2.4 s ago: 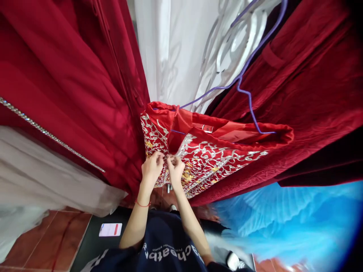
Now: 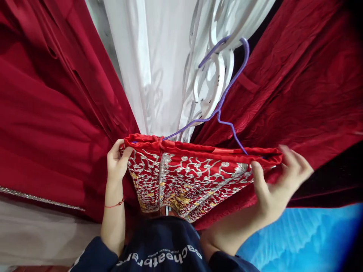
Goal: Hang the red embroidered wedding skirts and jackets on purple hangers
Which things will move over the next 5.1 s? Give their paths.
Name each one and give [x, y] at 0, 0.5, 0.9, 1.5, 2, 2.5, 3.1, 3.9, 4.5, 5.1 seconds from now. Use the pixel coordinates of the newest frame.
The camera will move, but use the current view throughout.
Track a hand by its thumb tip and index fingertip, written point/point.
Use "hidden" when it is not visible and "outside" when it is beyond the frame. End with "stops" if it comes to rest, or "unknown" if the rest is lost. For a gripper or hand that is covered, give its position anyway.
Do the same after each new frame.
red skirt with silver and gold embroidery: [187, 175] [191, 176] [189, 171] [187, 178] [198, 182] [193, 182] [186, 179] [182, 183] [178, 190] [180, 190]
left hand: [132, 146]/[130, 143] [131, 144]/[131, 153] [128, 137]/[130, 148] [147, 143]/[145, 132] [158, 159]/[159, 156] [150, 203]/[159, 198] [154, 214]/[158, 214] [147, 218]/[150, 213] [147, 225]/[150, 219] [153, 216]/[162, 213]
right hand: [255, 162]/[278, 151] [280, 146]/[270, 149] [261, 146]/[258, 146] [186, 154]/[187, 146] [168, 161]/[163, 154] [164, 197]/[156, 196] [168, 222]/[168, 215] [147, 225]/[147, 230] [154, 236]/[153, 235] outside

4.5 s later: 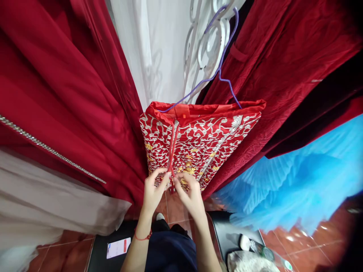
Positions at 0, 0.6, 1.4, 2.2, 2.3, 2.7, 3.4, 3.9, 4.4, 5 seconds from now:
red skirt with silver and gold embroidery: [190, 145] [191, 146] [189, 144] [193, 142] [193, 143] [192, 144] [190, 142] [195, 136] [204, 127] [218, 131]
left hand: [169, 173]/[169, 171] [173, 163]/[178, 165] [174, 166]/[177, 170] [173, 168]/[177, 172] [172, 167]/[176, 170] [155, 157]/[158, 159] [131, 140]/[132, 140] [173, 136]/[170, 130] [173, 112]/[174, 112] [168, 134]/[169, 139]
right hand: [176, 178]/[174, 179] [174, 206]/[176, 212] [177, 121]/[177, 121] [170, 146]/[166, 143] [175, 145]/[171, 144] [227, 148]/[225, 146] [246, 153]/[252, 144] [180, 132]/[181, 132] [189, 108]/[184, 110] [193, 121]/[188, 129]

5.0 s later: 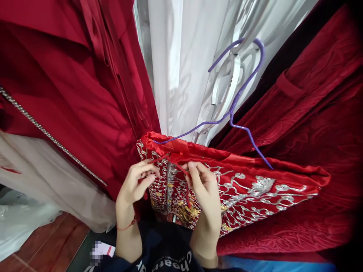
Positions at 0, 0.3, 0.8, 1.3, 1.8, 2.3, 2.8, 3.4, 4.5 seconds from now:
red skirt with silver and gold embroidery: [218, 189] [221, 190] [215, 190] [215, 190] [204, 178] [216, 185] [205, 183] [201, 185] [187, 184]
left hand: [155, 169]/[157, 172] [151, 171]/[154, 163] [170, 189]/[165, 180] [160, 164]/[162, 166] [146, 145]/[147, 144] [160, 163]/[157, 153] [155, 155]/[157, 153] [149, 158]/[150, 154] [148, 144]/[143, 141]
right hand: [187, 163]/[182, 170] [172, 181]/[166, 182] [165, 181]/[155, 179] [177, 168]/[173, 165] [205, 159]/[203, 153] [180, 166]/[176, 156] [173, 152]/[167, 144] [169, 155]/[170, 149] [198, 159]/[196, 156]

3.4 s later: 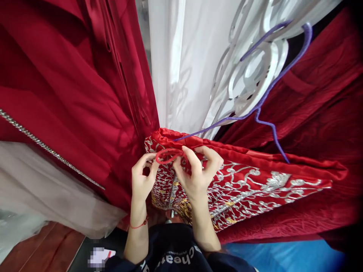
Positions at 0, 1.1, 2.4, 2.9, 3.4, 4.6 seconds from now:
red skirt with silver and gold embroidery: [218, 185] [204, 185] outside stops
left hand: [157, 160]/[157, 156] [157, 145]/[150, 141] unknown
right hand: [181, 156]/[185, 149] [216, 159]/[214, 156] outside unknown

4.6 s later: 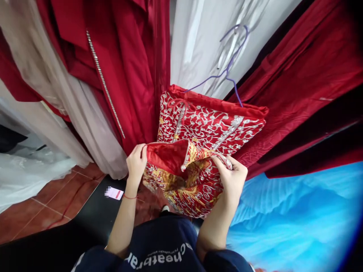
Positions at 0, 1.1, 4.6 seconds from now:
red skirt with silver and gold embroidery: [207, 130] [202, 113] [204, 109]
red jacket with gold embroidery: [184, 180] [155, 134] [162, 105]
left hand: [144, 149]/[147, 147] [145, 110]/[138, 116] [201, 76]/[198, 73]
right hand: [213, 156]/[222, 168] [161, 95]/[164, 93] [209, 100]/[210, 104]

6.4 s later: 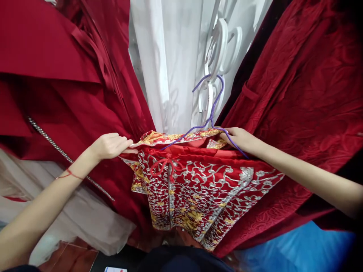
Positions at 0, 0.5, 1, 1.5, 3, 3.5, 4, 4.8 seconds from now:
red jacket with gold embroidery: [162, 142] [146, 150] [143, 150] [160, 161] [162, 181] [170, 187] [176, 173] [178, 169]
left hand: [136, 147]/[127, 145] [124, 140]/[118, 148] [132, 144]/[121, 153] [162, 182]/[159, 180] [179, 194]/[159, 185] [158, 154]/[161, 149] [176, 164]/[152, 140] [185, 157]/[171, 147]
right hand: [217, 133]/[216, 139] [204, 137]/[214, 139] [217, 133]/[219, 137] [230, 135]/[237, 138] [224, 138]/[229, 135] [229, 139]/[236, 140] [233, 137]/[240, 138] [233, 137]/[228, 139]

